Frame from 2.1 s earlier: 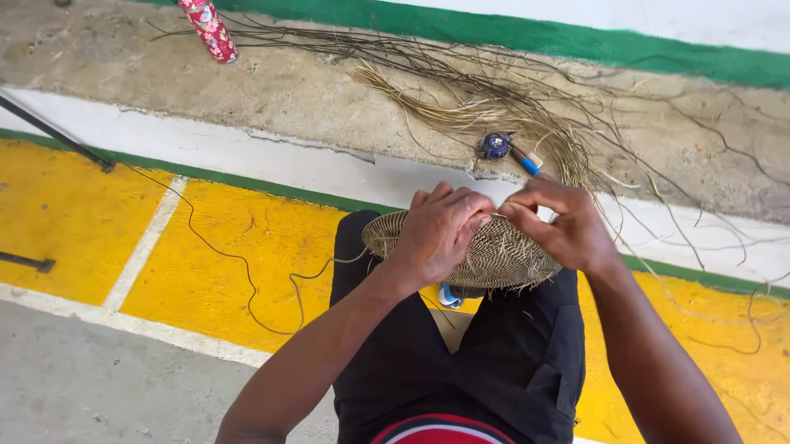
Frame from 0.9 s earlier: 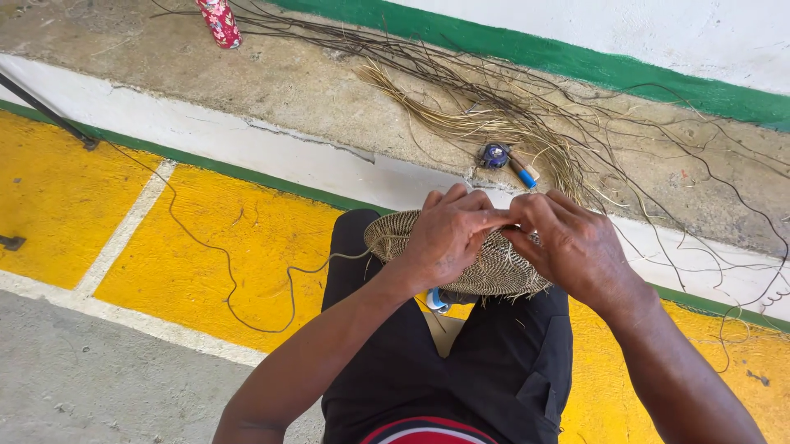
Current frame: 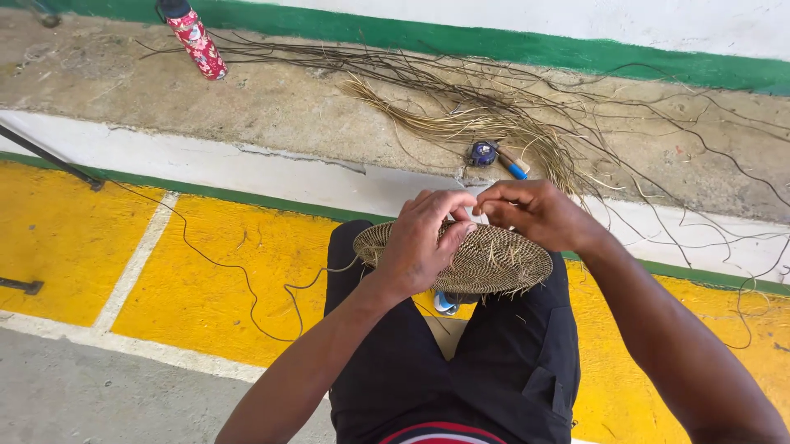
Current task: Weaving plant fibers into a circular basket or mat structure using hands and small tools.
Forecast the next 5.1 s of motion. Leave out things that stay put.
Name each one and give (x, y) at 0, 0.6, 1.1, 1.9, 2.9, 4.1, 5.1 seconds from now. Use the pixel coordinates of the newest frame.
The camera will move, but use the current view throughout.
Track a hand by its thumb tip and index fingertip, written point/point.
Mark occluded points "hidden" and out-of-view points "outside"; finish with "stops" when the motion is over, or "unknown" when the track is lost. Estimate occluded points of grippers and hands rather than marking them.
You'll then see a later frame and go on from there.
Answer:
round woven fiber mat: (457, 258) (460, 256) (457, 259) (459, 262) (455, 236) (454, 231) (461, 245)
blue-handled awl: (511, 165) (511, 165) (511, 165) (511, 165) (511, 165) (534, 254) (507, 283)
left hand: (472, 229)/(473, 213) (471, 228)/(470, 222) (453, 229)/(471, 213) (471, 235)/(475, 218) (495, 229)/(474, 223) (477, 205)/(474, 197) (467, 242)/(482, 225)
right hand: (488, 215)/(479, 213) (486, 216)/(496, 222) (492, 234)/(485, 219) (489, 235)/(487, 222) (547, 141)/(541, 143) (526, 255)/(527, 224) (498, 286)/(499, 252)

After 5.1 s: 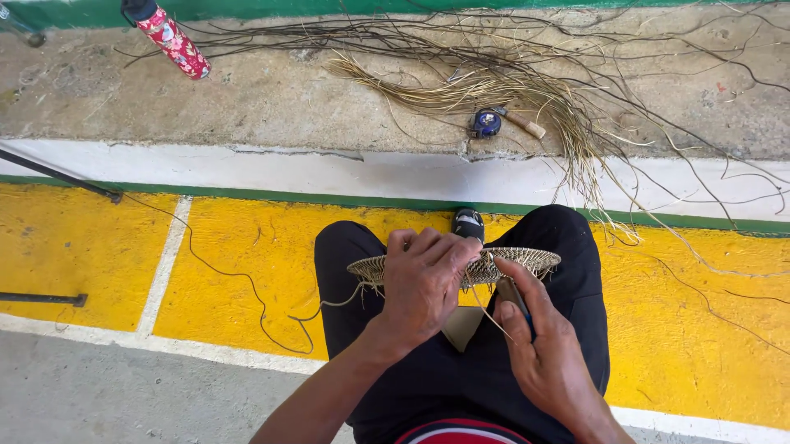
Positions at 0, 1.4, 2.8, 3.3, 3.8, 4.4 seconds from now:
left hand: (464, 259)/(477, 241) (483, 262)/(469, 246) (471, 260)/(460, 242) (468, 265)/(461, 248) (468, 261)/(452, 250) (468, 266)/(455, 250)
right hand: (504, 303)/(503, 262) (504, 300)/(502, 264) (494, 302)/(489, 260) (496, 303)/(488, 264) (492, 300)/(483, 260) (481, 301)/(482, 263)

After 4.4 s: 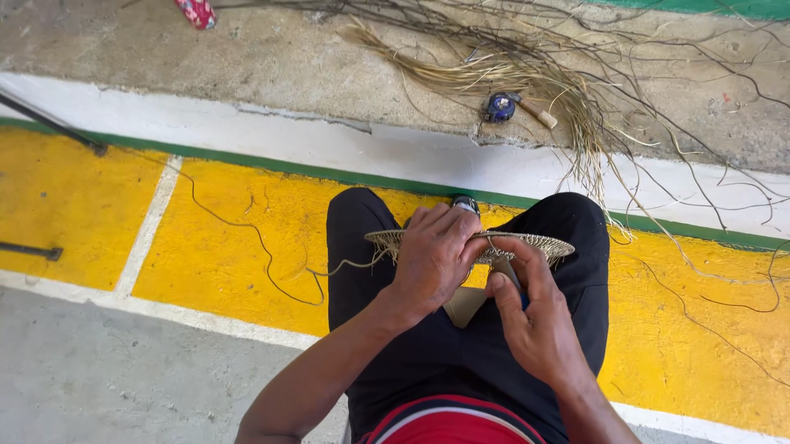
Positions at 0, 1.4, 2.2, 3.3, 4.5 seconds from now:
round woven fiber mat: (470, 245) (468, 232) (462, 203) (473, 196) (480, 242)
blue-handled awl: (509, 276) (504, 385) stops
left hand: (486, 242)/(476, 225) (511, 225)/(517, 211) (520, 210)/(523, 197) (530, 174)/(522, 150) (503, 167)/(507, 182)
right hand: (497, 278)/(500, 241) (554, 314)/(546, 291) (477, 86)/(474, 85) outside (599, 393)/(595, 395)

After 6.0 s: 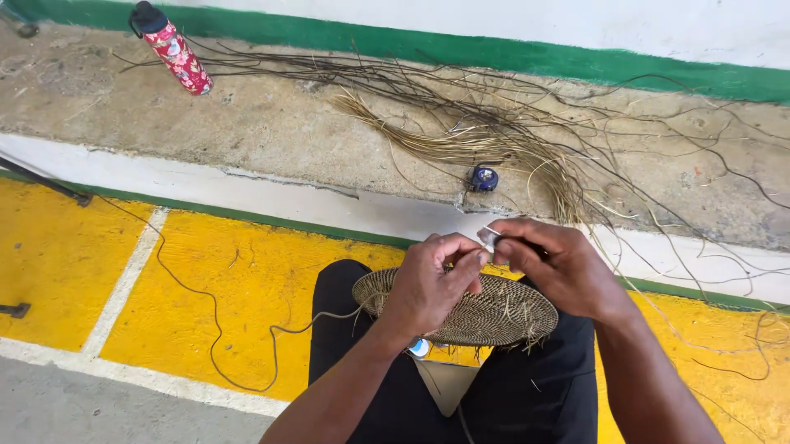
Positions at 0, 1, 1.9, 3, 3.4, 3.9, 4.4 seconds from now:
round woven fiber mat: (459, 308) (472, 316) (471, 317) (478, 320) (476, 318) (471, 306) (475, 298)
small wooden-handled knife: (504, 245) (528, 242) (524, 246) (542, 268) (534, 247) (535, 241) (518, 185)
long pale fiber strand: (484, 250) (501, 257) (497, 259) (509, 272) (503, 255) (485, 249) (484, 252)
left hand: (487, 256)/(488, 261) (491, 271)/(495, 290) (486, 267)/(489, 285) (506, 278)/(496, 292) (498, 269)/(496, 272) (482, 261)/(482, 259) (478, 266)/(480, 267)
right hand: (505, 253)/(492, 228) (524, 250)/(526, 229) (523, 250)/(527, 230) (532, 269)/(523, 265) (536, 259)/(526, 232) (541, 255)/(528, 238) (515, 189)/(516, 187)

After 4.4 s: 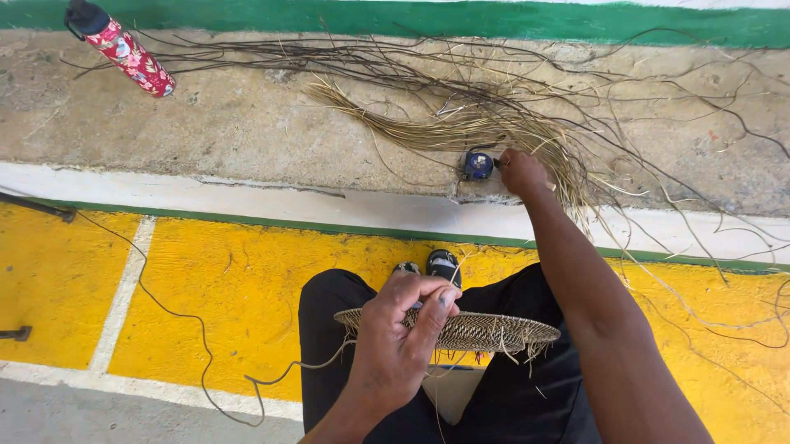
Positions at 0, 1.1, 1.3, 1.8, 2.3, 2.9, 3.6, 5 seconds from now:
round woven fiber mat: (448, 331) (431, 329) (433, 328) (438, 332) (434, 333) (431, 336) (431, 335) (431, 360)
small wooden-handled knife: (504, 164) (511, 181) stops
long pale fiber strand: (454, 276) (539, 336) (554, 346) (564, 385) (561, 386) (548, 398) (558, 388) (504, 425)
left hand: (449, 296)/(453, 292) (464, 296)/(461, 283) (467, 296)/(464, 285) (464, 300)/(460, 291) (460, 304)/(456, 294) (462, 309)/(458, 298) (458, 313)/(459, 303) (443, 367)/(445, 355)

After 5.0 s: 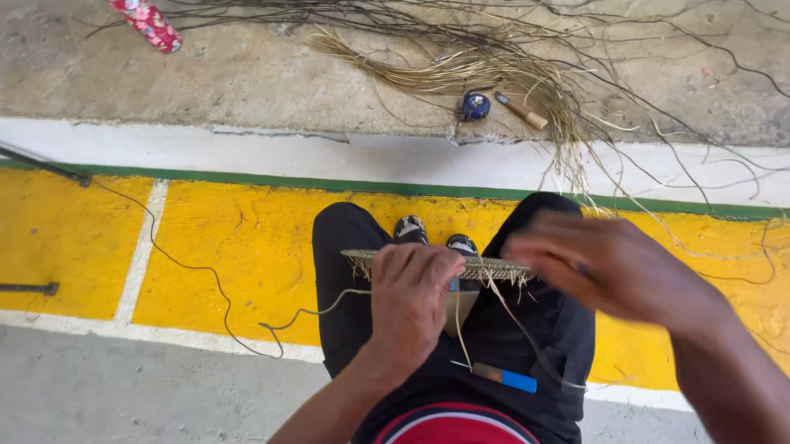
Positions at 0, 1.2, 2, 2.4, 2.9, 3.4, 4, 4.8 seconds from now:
round woven fiber mat: (444, 265) (445, 251) stops
long pale fiber strand: (512, 314) hidden (505, 296) (505, 298) (507, 304) (541, 286) (480, 186) (490, 147)
left hand: (455, 273)/(458, 259) (470, 240)/(475, 224) (481, 234)/(480, 210) (481, 236)/(483, 212) (476, 239)/(476, 206) (469, 237)/(469, 229) (462, 240)/(475, 225) (458, 231)/(474, 217)

